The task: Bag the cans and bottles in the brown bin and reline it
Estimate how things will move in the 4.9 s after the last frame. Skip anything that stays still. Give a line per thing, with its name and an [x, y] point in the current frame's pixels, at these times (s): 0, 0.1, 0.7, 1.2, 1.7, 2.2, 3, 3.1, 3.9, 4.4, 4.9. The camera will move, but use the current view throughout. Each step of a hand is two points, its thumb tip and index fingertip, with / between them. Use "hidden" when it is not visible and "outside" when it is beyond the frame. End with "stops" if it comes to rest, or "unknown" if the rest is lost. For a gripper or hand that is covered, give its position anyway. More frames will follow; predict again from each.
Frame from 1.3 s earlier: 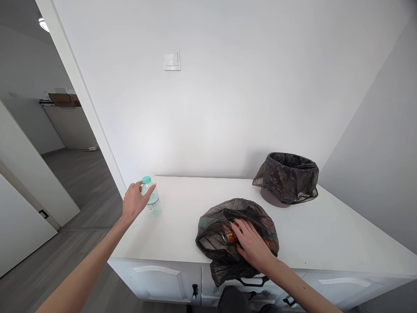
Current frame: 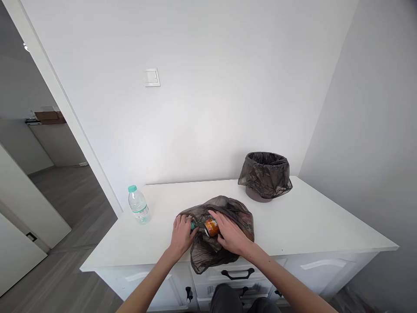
clear plastic bottle with teal cap: [195, 226] [195, 226] [161, 216] [118, 227] [123, 221] stops
orange soda can: [211, 228] [211, 228] [211, 228] [210, 230] [211, 230] [211, 234] [209, 233] [208, 233] [144, 232] stops
filled black trash bag: [218, 230] [218, 230] [223, 228] [222, 229] [222, 229] [221, 231] [228, 231] [228, 231] [220, 236] [219, 238] [225, 241]
left hand: [195, 227]/[194, 221] [196, 227]/[193, 223] [144, 214]/[137, 222] [115, 211]/[100, 224] [122, 205]/[110, 215] [124, 206]/[112, 213] [214, 252]/[212, 228] [211, 247]/[209, 231] [153, 236]/[142, 232] [150, 261]/[147, 249] [157, 253]/[157, 247]
right hand: [223, 236]/[210, 211] [223, 237]/[210, 212] [222, 238]/[211, 218] [221, 239]/[210, 221] [221, 239]/[210, 221] [222, 242]/[209, 225] [205, 247]/[207, 220] [207, 248]/[208, 220] [226, 250]/[214, 248] [227, 246]/[227, 242] [247, 235]/[247, 235]

